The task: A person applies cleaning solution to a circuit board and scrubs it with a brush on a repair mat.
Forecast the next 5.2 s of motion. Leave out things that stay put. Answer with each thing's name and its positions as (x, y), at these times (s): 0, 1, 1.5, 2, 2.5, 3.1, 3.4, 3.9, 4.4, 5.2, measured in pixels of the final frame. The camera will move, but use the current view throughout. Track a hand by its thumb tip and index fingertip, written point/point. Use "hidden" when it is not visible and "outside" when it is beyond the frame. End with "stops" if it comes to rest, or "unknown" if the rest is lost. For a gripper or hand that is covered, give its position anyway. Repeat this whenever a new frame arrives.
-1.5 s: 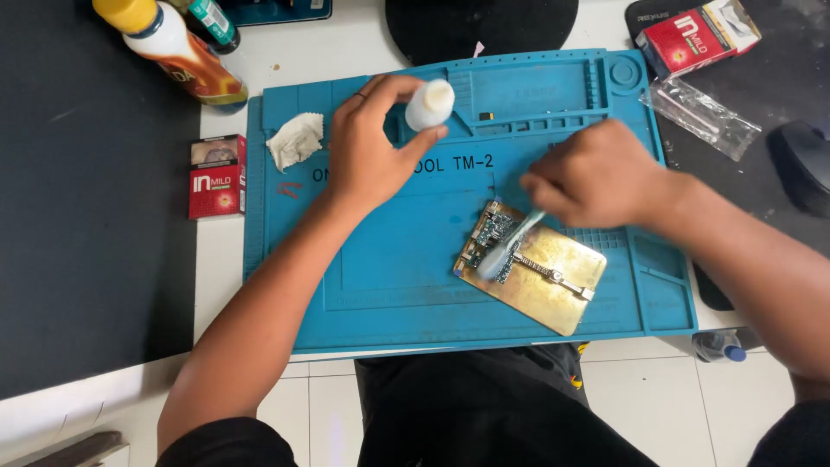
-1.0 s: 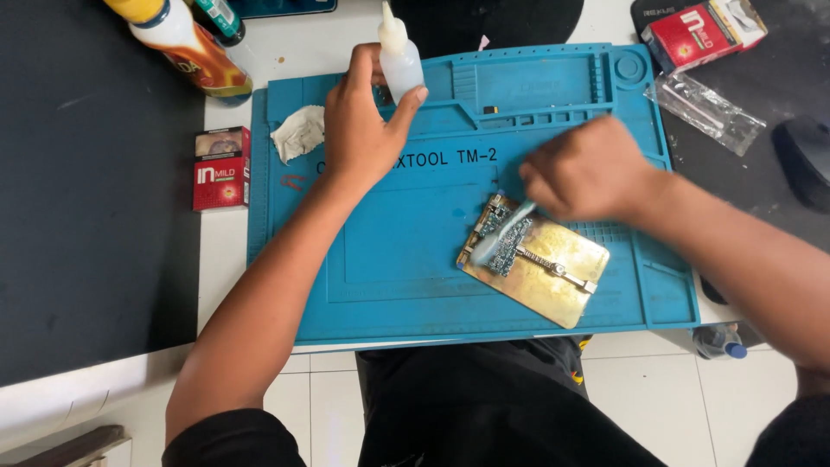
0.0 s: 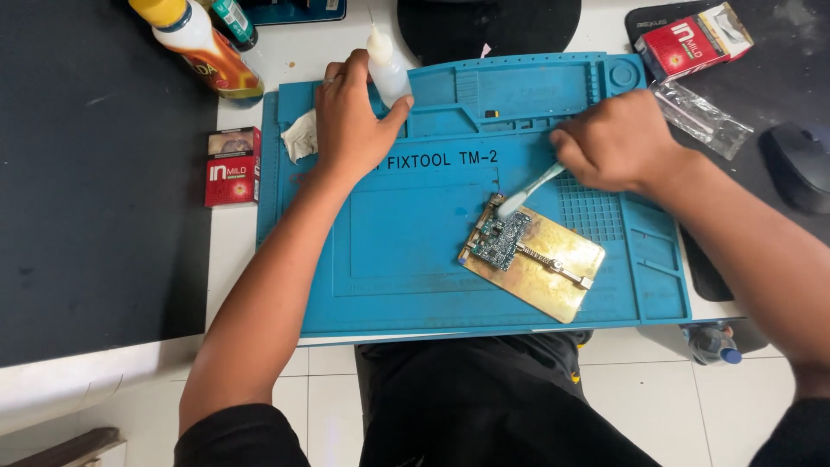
light green toothbrush: (537, 183) (515, 242) (522, 226) (534, 198) (528, 203) (511, 236) (517, 227) (510, 237) (521, 221) (515, 231)
left hand: (408, 101)/(375, 67) (486, 252)/(516, 176) (455, 282)/(511, 197) (460, 279)/(511, 205) (458, 281)/(509, 206) (459, 285)/(509, 196) stops
right hand: (558, 134)/(597, 157) (513, 224)/(550, 201) (529, 179)/(556, 187) (555, 150)/(575, 159) (550, 153)/(579, 171) (520, 185)/(545, 193) (528, 178)/(555, 187) (516, 191)/(540, 198) (531, 169)/(558, 180) (521, 182)/(551, 193)

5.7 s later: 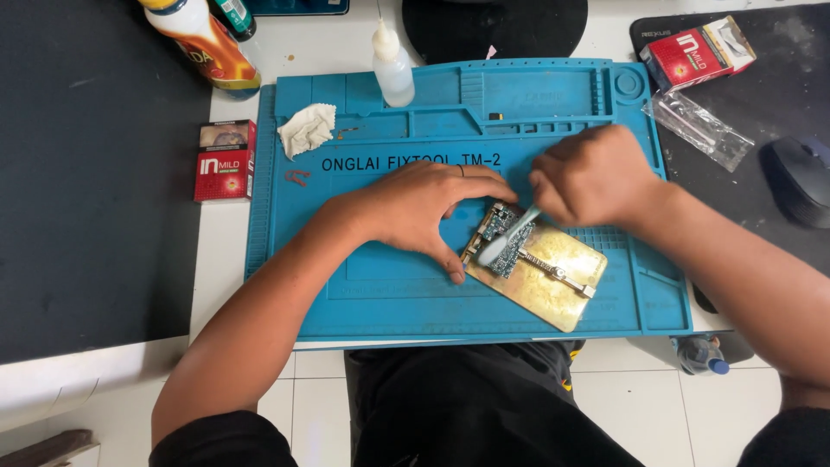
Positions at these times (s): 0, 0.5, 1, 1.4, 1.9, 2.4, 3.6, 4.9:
light green toothbrush: (519, 226) (524, 216) (536, 196) (520, 222) (516, 204) (525, 193) (507, 239) (506, 237)
right hand: (533, 173)/(559, 185) (541, 165)/(571, 183) (552, 152)/(581, 168) (526, 179)/(558, 184) (532, 158)/(562, 168) (547, 147)/(574, 160) (513, 195)/(541, 196) (511, 192)/(542, 196)

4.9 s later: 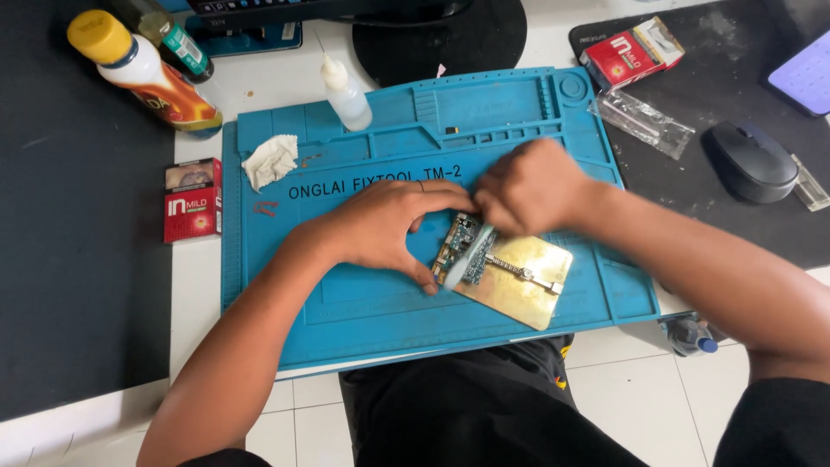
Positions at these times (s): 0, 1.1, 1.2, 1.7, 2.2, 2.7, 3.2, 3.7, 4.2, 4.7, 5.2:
light green toothbrush: (476, 245) (496, 194) (478, 227) (470, 254) (468, 245) (474, 243) (479, 224) (490, 202) (501, 196) (490, 224) (485, 234)
right hand: (475, 202)/(505, 202) (510, 152)/(526, 152) (485, 184)/(510, 191) (468, 207)/(501, 207) (470, 199)/(504, 200) (472, 200)/(505, 200) (483, 180)/(509, 185) (491, 160)/(512, 151) (497, 157)/(516, 140) (481, 184)/(521, 179) (474, 194)/(513, 180)

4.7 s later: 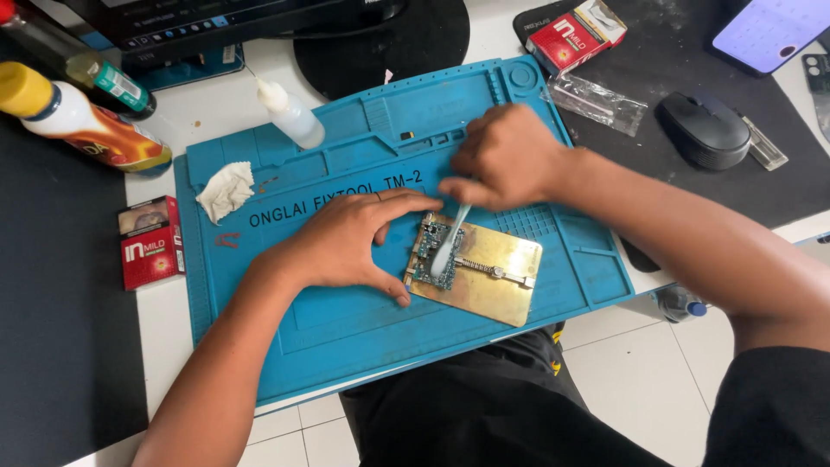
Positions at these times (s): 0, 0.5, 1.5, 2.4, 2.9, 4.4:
light green toothbrush: (458, 224) (455, 235) (458, 226) (465, 217) (470, 192) (461, 225)
right hand: (442, 186)/(484, 175) (437, 197)/(477, 177) (456, 165)/(486, 174) (463, 160)/(489, 166) (474, 132)/(502, 140) (458, 168)/(488, 164)

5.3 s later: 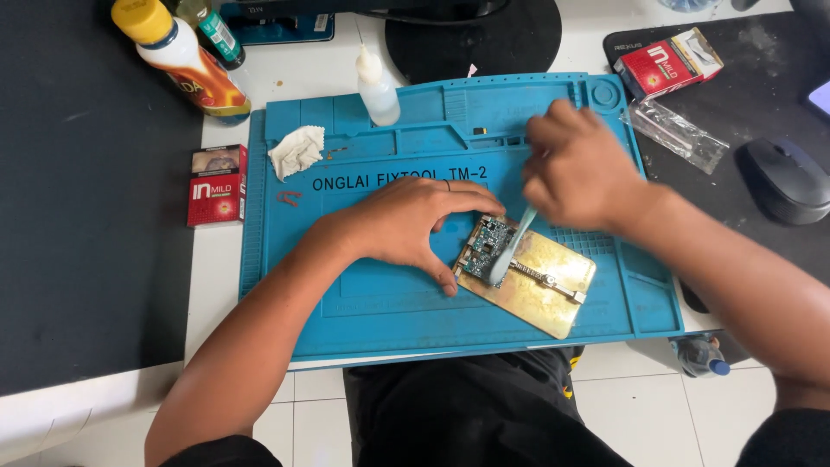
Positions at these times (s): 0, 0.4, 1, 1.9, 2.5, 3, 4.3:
light green toothbrush: (520, 232) (530, 208) (513, 256) (518, 251) (525, 203) (527, 189) (527, 220)
left hand: (456, 302)/(503, 220) (453, 302)/(502, 222) (454, 302)/(502, 218) (457, 302)/(502, 219) (481, 229)/(492, 176) (490, 198)/(499, 182) (638, 380)/(638, 385)
right hand: (530, 172)/(557, 174) (545, 152)/(569, 149) (512, 196)/(537, 202) (515, 193)/(549, 200) (542, 149)/(574, 161) (549, 135)/(576, 152) (544, 172)/(571, 185)

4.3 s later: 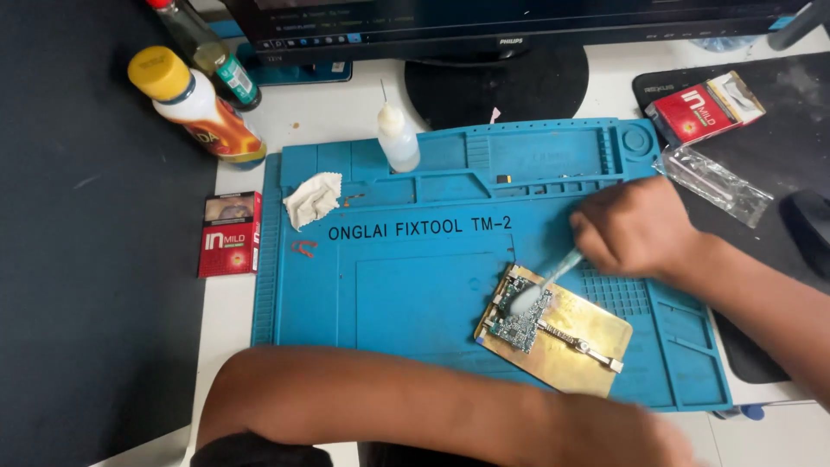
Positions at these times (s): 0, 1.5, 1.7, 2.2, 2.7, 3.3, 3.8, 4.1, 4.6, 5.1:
light green toothbrush: (554, 275) (547, 307) (556, 285) (548, 334) (550, 286) (554, 262) (539, 317) (535, 332) (553, 267) (533, 328)
left hand: outside (592, 186)/(586, 199) (595, 182)/(555, 224) (606, 185)/(543, 234) (606, 188)/(543, 233) (609, 204)/(558, 239) (614, 216)/(558, 240) (611, 210)/(557, 236) (606, 201)/(558, 242) (610, 202)/(556, 240)
right hand: (573, 226)/(601, 239) (564, 256)/(593, 268) (577, 240)/(607, 254) (568, 264)/(601, 274) (573, 241)/(611, 256) (580, 230)/(626, 247) (563, 262)/(608, 272) (556, 270)/(597, 281) (580, 231)/(622, 247) (554, 271)/(600, 282)

